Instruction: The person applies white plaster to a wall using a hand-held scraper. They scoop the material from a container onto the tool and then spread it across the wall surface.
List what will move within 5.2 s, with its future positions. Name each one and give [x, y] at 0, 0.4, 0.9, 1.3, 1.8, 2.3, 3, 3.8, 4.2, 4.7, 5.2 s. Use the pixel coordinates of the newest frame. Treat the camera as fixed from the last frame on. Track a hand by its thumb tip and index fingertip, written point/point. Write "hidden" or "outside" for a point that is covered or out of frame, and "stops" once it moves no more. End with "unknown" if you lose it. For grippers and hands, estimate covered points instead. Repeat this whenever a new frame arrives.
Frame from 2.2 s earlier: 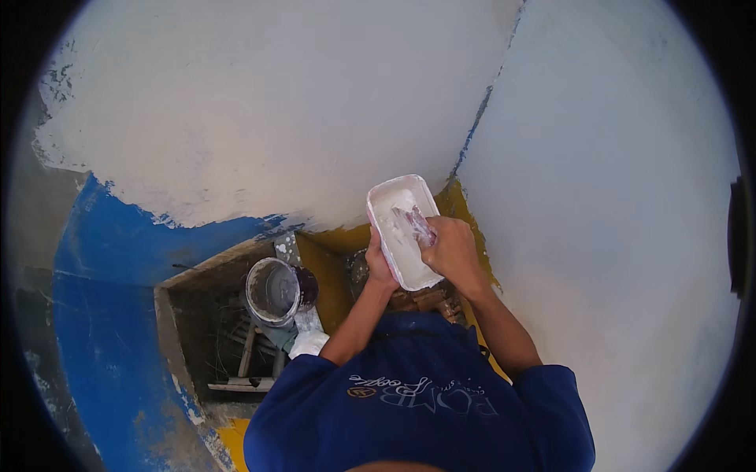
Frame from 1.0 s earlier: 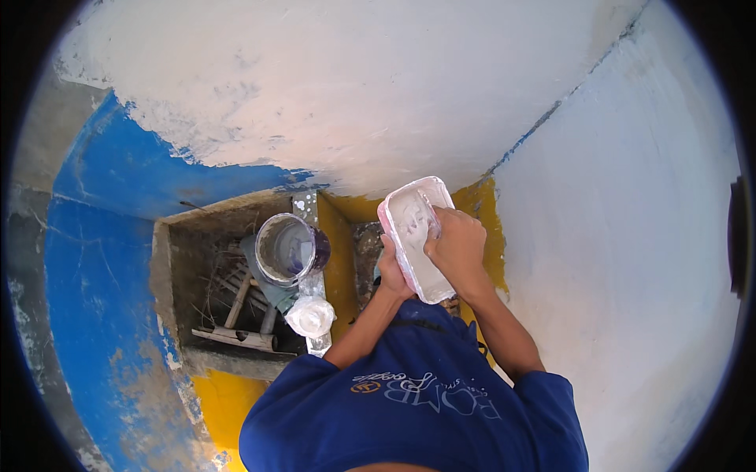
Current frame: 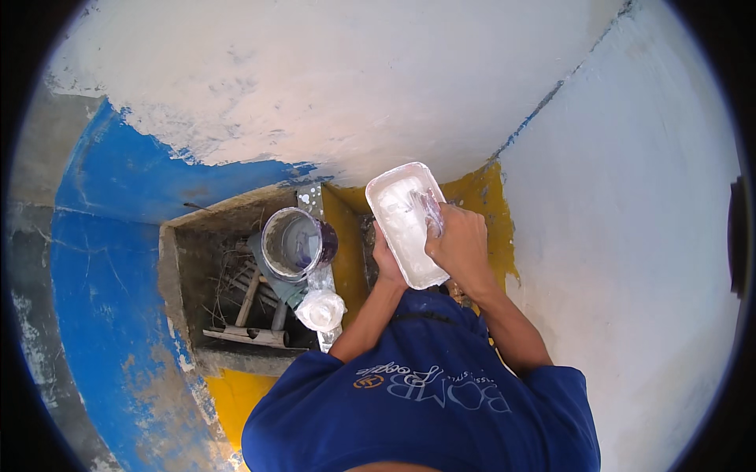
small plaster-covered scraper: [429, 211] [401, 220] [400, 215] [394, 222] [416, 206] [412, 212] [406, 214] [399, 206] [390, 222] [410, 222] [406, 203]
left hand: [375, 220]/[403, 198] [372, 224]/[392, 201] [377, 230]/[391, 210] [377, 228]/[393, 208] unknown
right hand: [429, 225]/[435, 220] [410, 234]/[413, 204] [409, 231]/[411, 201] [403, 240]/[403, 210] [427, 219]/[420, 189] [417, 229]/[422, 200] [418, 234]/[414, 198] [406, 227]/[411, 205] [401, 235]/[405, 211] [419, 237]/[415, 209] [414, 223]/[416, 194]

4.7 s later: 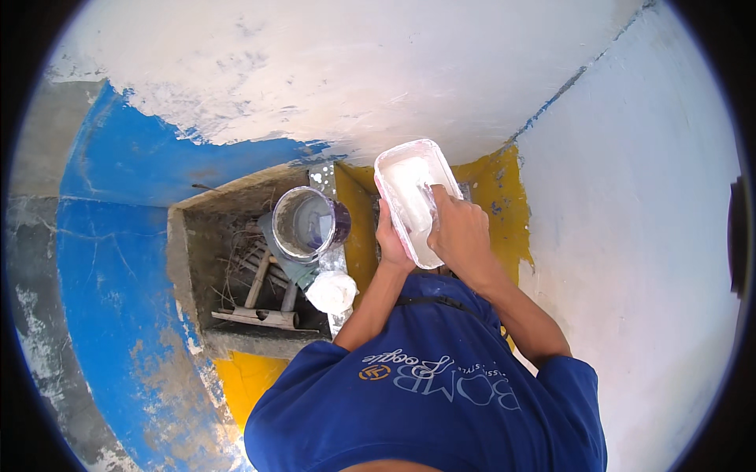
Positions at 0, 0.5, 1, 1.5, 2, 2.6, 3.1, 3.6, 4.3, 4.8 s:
small plaster-covered scraper: [429, 204] [426, 185] [409, 194] [419, 183] [435, 196] [416, 192] [408, 198] [413, 182] [406, 191] [418, 202]
right hand: [438, 220]/[435, 191] [433, 206]/[436, 175] [417, 215]/[420, 186] [426, 209]/[428, 181] [443, 211]/[442, 182] [425, 215]/[421, 187] [419, 215]/[419, 189] [421, 202]/[429, 181] [414, 212]/[419, 188] [431, 218]/[428, 196]

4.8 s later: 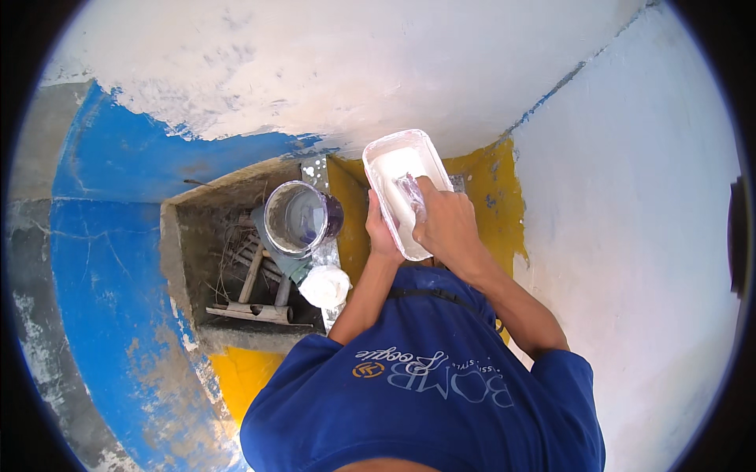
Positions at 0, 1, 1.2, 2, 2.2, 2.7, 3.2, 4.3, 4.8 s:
small plaster-covered scraper: [412, 196] [400, 188] [422, 163] [406, 188] [411, 178] [412, 172] [413, 163] [401, 173] [397, 184]
right hand: [425, 212]/[422, 190] [413, 208]/[408, 177] [432, 182]/[429, 153] [417, 208]/[411, 176] [421, 202]/[418, 167] [417, 199]/[419, 166] [426, 182]/[421, 154] [412, 202]/[412, 170] [408, 206]/[408, 173]

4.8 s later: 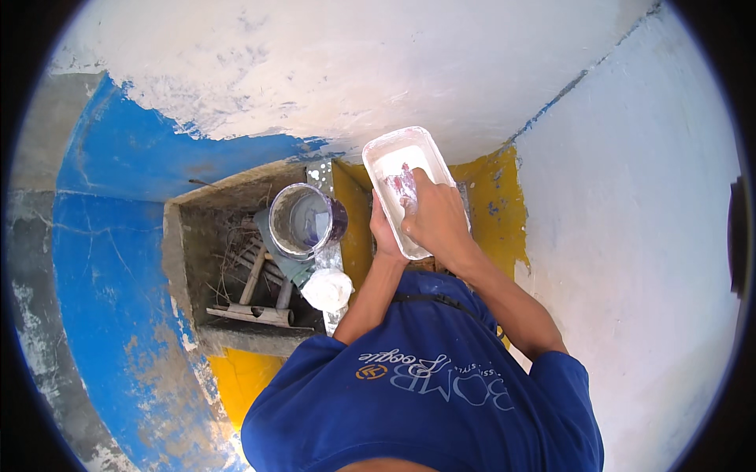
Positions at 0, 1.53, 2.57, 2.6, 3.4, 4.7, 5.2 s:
small plaster-covered scraper: [403, 189] [417, 175] [407, 170] [409, 166] [408, 163] [402, 186] [411, 178]
right hand: [413, 211]/[413, 178] [425, 201]/[422, 167] [418, 199]/[419, 166] [419, 197]/[421, 162] [417, 191]/[421, 157] [418, 213]/[415, 179] [419, 201]/[424, 175]

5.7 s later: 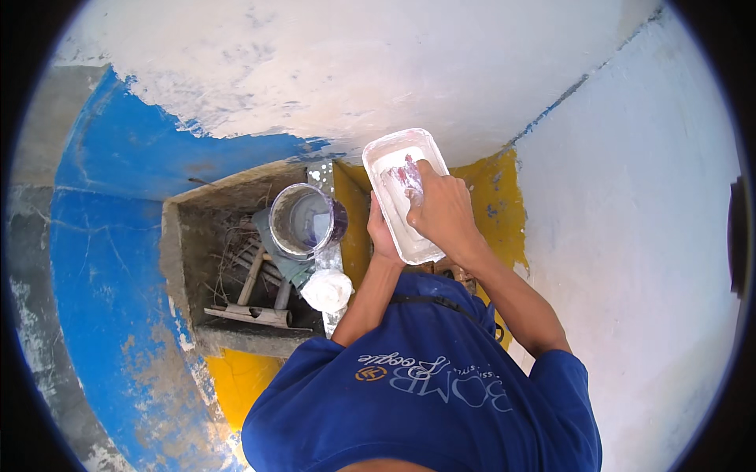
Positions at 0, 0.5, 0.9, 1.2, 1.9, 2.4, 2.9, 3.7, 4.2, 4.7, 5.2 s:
small plaster-covered scraper: [408, 181] [432, 165] [410, 199] [406, 185] [399, 182] [392, 189] [417, 189] [399, 190] [398, 191] [396, 181] [415, 174]
right hand: [417, 204]/[419, 170] [438, 182]/[437, 153] [423, 220]/[420, 194] [417, 208]/[416, 178] [410, 208]/[412, 178] [406, 212]/[407, 177] [426, 209]/[428, 185] [414, 216]/[407, 183] [414, 211]/[411, 181] [409, 205]/[409, 165] [425, 194]/[423, 163]

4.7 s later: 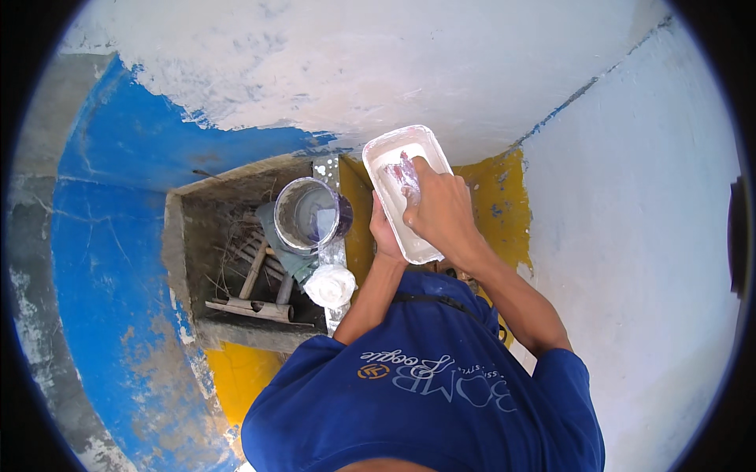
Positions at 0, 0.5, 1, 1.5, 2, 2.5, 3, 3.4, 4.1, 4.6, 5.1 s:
small plaster-covered scraper: [404, 177] [423, 170] [415, 180] [405, 189] [406, 187] [422, 165] [407, 196] [418, 180] [400, 179] [418, 164] [413, 187]
right hand: [417, 201]/[417, 162] [433, 191]/[431, 159] [427, 199]/[423, 170] [419, 208]/[415, 177] [422, 203]/[417, 172] [433, 186]/[426, 157] [423, 208]/[406, 183] [424, 197]/[431, 178] [410, 200]/[415, 173] [425, 186]/[429, 154] [422, 204]/[420, 178]

